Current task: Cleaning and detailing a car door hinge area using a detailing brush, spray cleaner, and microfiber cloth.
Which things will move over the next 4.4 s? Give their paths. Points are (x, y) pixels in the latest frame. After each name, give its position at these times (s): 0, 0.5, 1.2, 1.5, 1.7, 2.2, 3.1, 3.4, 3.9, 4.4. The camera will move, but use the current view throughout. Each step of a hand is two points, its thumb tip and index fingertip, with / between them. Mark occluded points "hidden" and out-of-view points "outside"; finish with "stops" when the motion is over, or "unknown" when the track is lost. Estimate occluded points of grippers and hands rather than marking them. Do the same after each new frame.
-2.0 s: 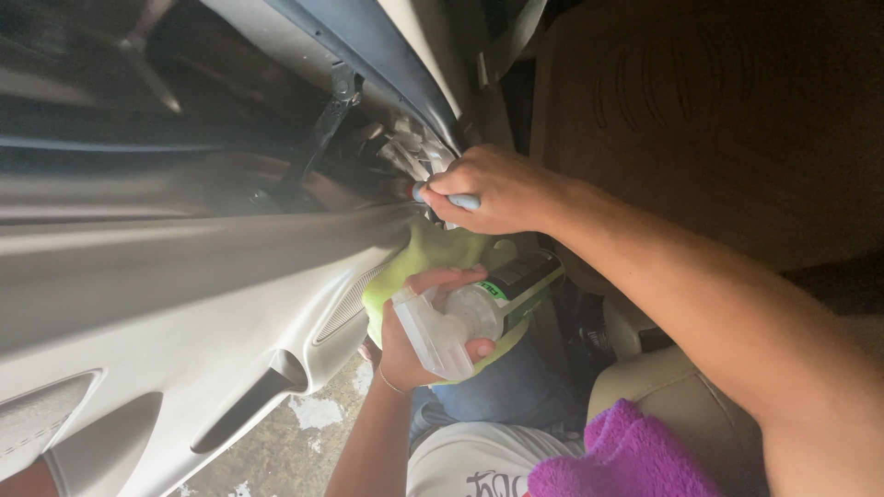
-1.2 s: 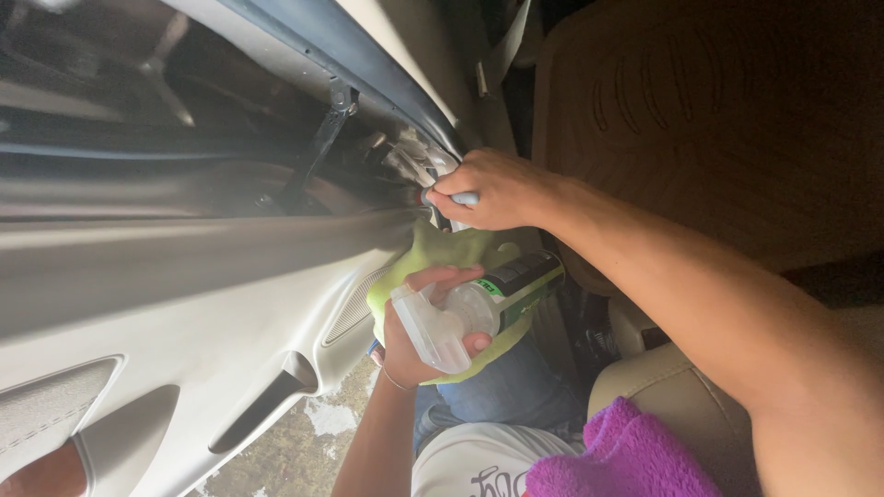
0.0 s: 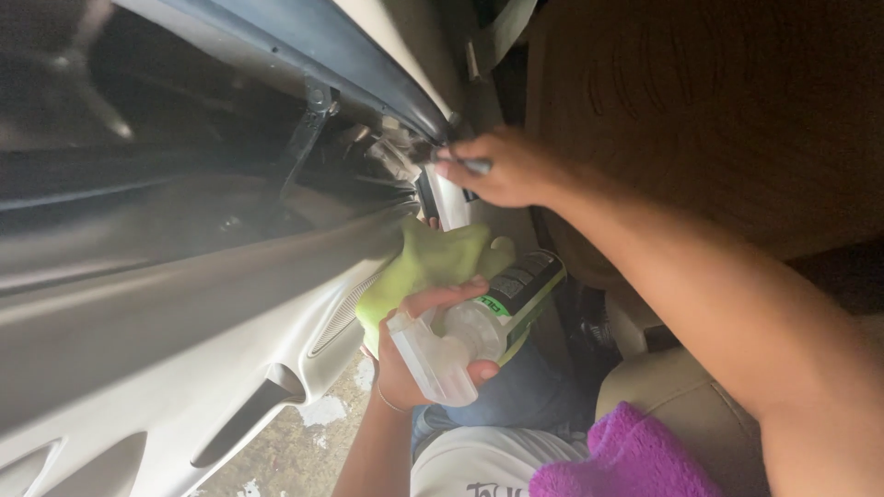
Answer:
grey detailing brush with red collar: (445, 159) (458, 147) (493, 142) (503, 153) (494, 175) (488, 190) (543, 156) (546, 147) (581, 103) (466, 240)
spray cleaner bottle: (481, 320) (475, 323) (478, 345) (476, 355) (471, 354) (469, 350) (468, 350) (468, 352) (449, 376) outside
left hand: (498, 374)/(462, 294) (472, 375)/(438, 290) (441, 385)/(427, 298) (429, 388)/(426, 299) (429, 389)/(425, 299) (434, 389)/(432, 297) (435, 389)/(433, 298) (437, 387)/(434, 298) (443, 430)/(434, 314) outside
right hand: (440, 175)/(442, 169) (440, 136)/(453, 174) (465, 140)/(495, 173) (467, 142)/(525, 169) (477, 180)/(517, 195) (475, 186)/(511, 202) (523, 148)/(548, 174) (526, 139)/(554, 174) (537, 82)/(556, 126) (450, 245)/(466, 260)

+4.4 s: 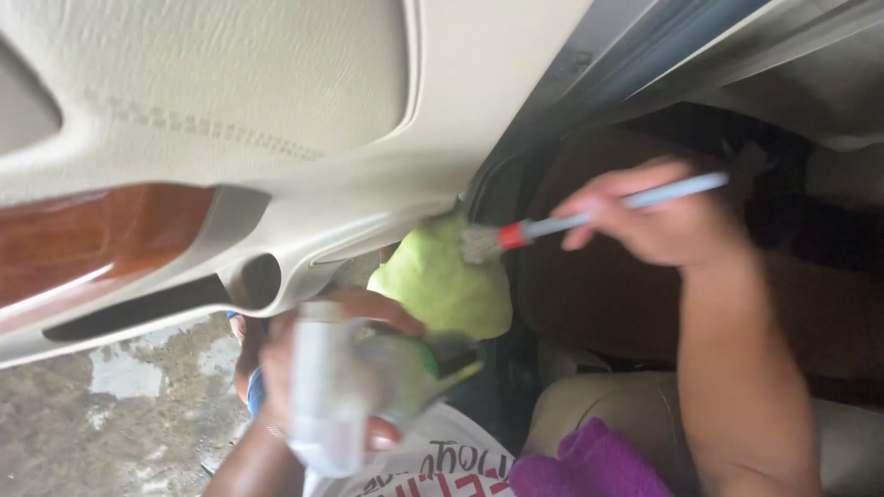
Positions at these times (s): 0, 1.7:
spray cleaner bottle: (380, 380) (411, 393)
left hand: (397, 447)/(407, 330) (460, 314)/(470, 281)
right hand: (580, 214)/(569, 233) (504, 171)/(490, 170)

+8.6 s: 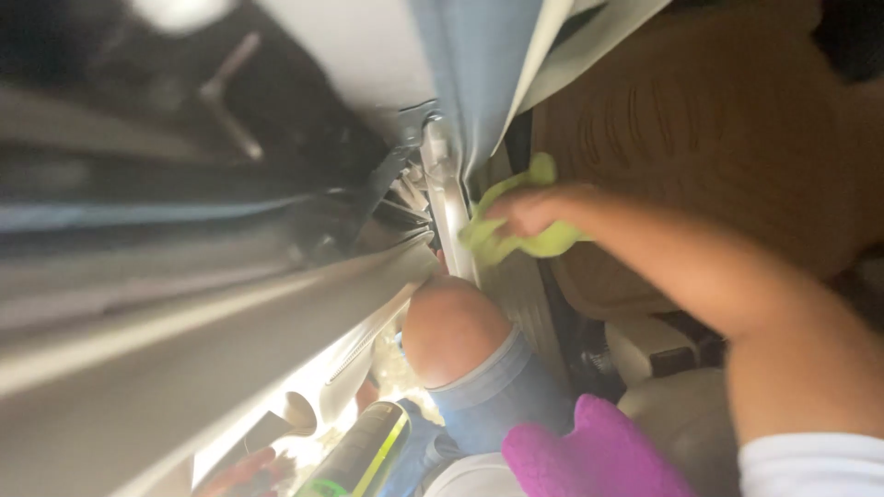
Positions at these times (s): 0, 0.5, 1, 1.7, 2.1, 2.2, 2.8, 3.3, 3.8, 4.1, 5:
grey detailing brush with red collar: hidden (283, 482) outside outside outside outside outside outside (511, 350) (541, 349) (587, 323)
spray cleaner bottle: hidden (369, 481) outside outside outside outside outside outside outside outside (472, 358)
green microfiber cloth: (522, 221) (588, 223) (449, 325) (432, 344) (424, 383) (422, 360) (399, 373) stops
right hand: (495, 238)/(495, 229) (700, 162)/(645, 160) (503, 277)/(491, 265) (468, 283)/(492, 276) (449, 325)/(428, 308) (460, 277)/(440, 249) (470, 415)/(454, 411) outside (502, 363)/(497, 326) (527, 355)/(527, 336) (569, 327)/(559, 302)

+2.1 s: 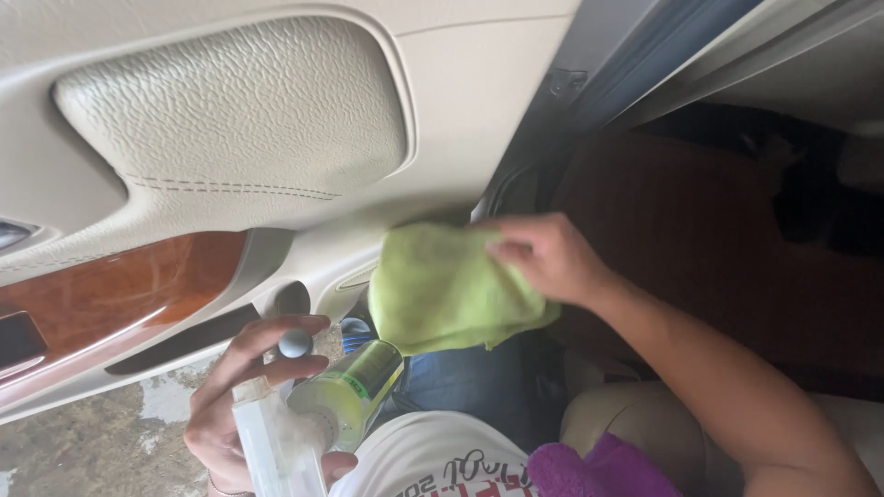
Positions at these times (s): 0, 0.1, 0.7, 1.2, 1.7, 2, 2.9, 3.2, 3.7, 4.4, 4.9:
grey detailing brush with red collar: (294, 345) (297, 342) (386, 344) (790, 367) (615, 208) (628, 222) (658, 220) (656, 165) (669, 126) (868, 177) (795, 179)
spray cleaner bottle: (325, 411) (327, 409) (384, 401) (682, 423) (525, 343) (514, 332) (521, 264) (537, 298) (528, 296) (548, 285) (512, 279)
green microfiber cloth: (456, 286) (445, 280) (426, 283) stops
left hand: (348, 468)/(320, 364) (349, 465)/(322, 365) (383, 410)/(410, 362) outside/(676, 370) (575, 379)/(543, 290) (567, 362)/(533, 269) (567, 278)/(552, 211) (567, 321)/(556, 258) (560, 316)/(550, 258) (595, 285)/(584, 199) (576, 272)/(578, 196)
right hand: (490, 252)/(475, 235) (502, 228)/(494, 201) (529, 283)/(523, 270) (725, 370)/(681, 313) (608, 213)/(611, 190) (619, 221)/(620, 213) (649, 217)/(640, 206) (624, 139)/(625, 129) (649, 95)/(643, 105) (872, 111)/(826, 138) (779, 133)/(760, 140)

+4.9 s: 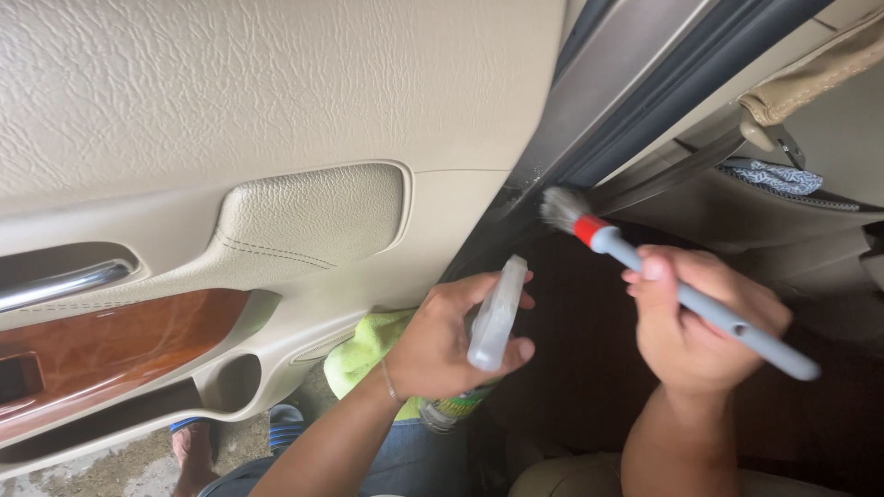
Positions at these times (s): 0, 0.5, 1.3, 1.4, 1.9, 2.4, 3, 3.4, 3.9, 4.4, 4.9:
grey detailing brush with red collar: (670, 283) (554, 248) (519, 270) (531, 281) (499, 274) (548, 267) (562, 182) (565, 182) (485, 283) (480, 299) (487, 295)
spray cleaner bottle: (477, 352) (484, 388) (474, 394) (475, 396) (479, 396) (495, 415) (494, 465) (495, 467) (483, 467) stops
left hand: (528, 347)/(528, 286) (519, 418)/(521, 328) (514, 431)/(501, 336) (513, 430)/(501, 336) (515, 436)/(509, 338) (526, 452)/(526, 357) (517, 492)/(547, 409) (511, 495)/(547, 413) (506, 495)/(532, 414) (502, 494)/(532, 414) (507, 495)/(539, 419)
right hand: (656, 253)/(647, 256) (543, 234)/(545, 229) (507, 255)/(510, 256) (515, 258)/(515, 257) (485, 260)/(489, 249) (522, 245)/(523, 249) (555, 164)/(599, 168) (554, 181)/(588, 197) (467, 270)/(501, 279) (468, 288)/(482, 275) (477, 288)/(478, 272)

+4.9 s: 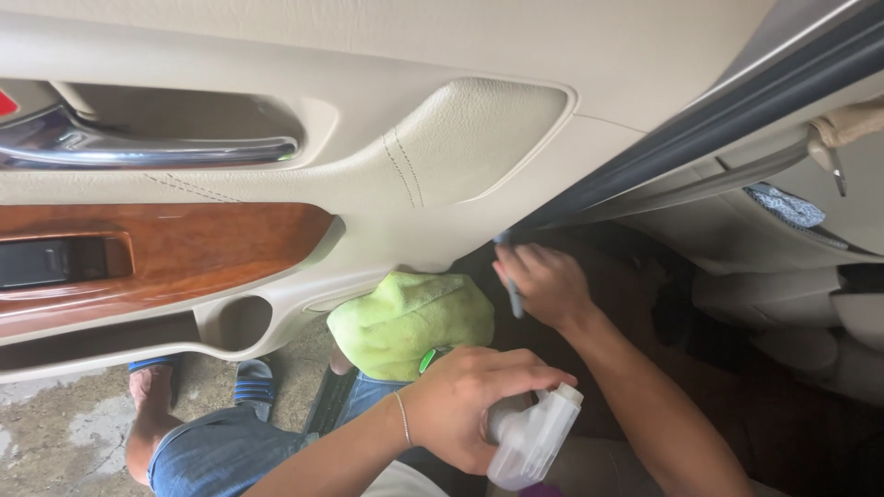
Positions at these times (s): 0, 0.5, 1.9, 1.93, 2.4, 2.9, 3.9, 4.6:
grey detailing brush with red collar: (507, 269) (543, 265) (608, 200) (593, 204) (652, 274) (575, 304) (583, 318) (587, 315)
spray cleaner bottle: (514, 425) (523, 411) (520, 399) (520, 396) (537, 388) (518, 340) (502, 343) (528, 363)
left hand: (531, 450)/(572, 382) (537, 436)/(575, 369) (547, 441)/(564, 356) (548, 439)/(566, 355) (543, 418)/(554, 368) (540, 365)/(523, 385) (527, 357)/(520, 355) (552, 365)/(547, 357)
right hand: (498, 261)/(502, 245) (528, 259)/(528, 239) (594, 189)/(593, 178) (570, 196)/(572, 186) (633, 265)/(629, 243) (566, 306)/(560, 290) (574, 312)/(567, 305) (583, 308)/(572, 299)

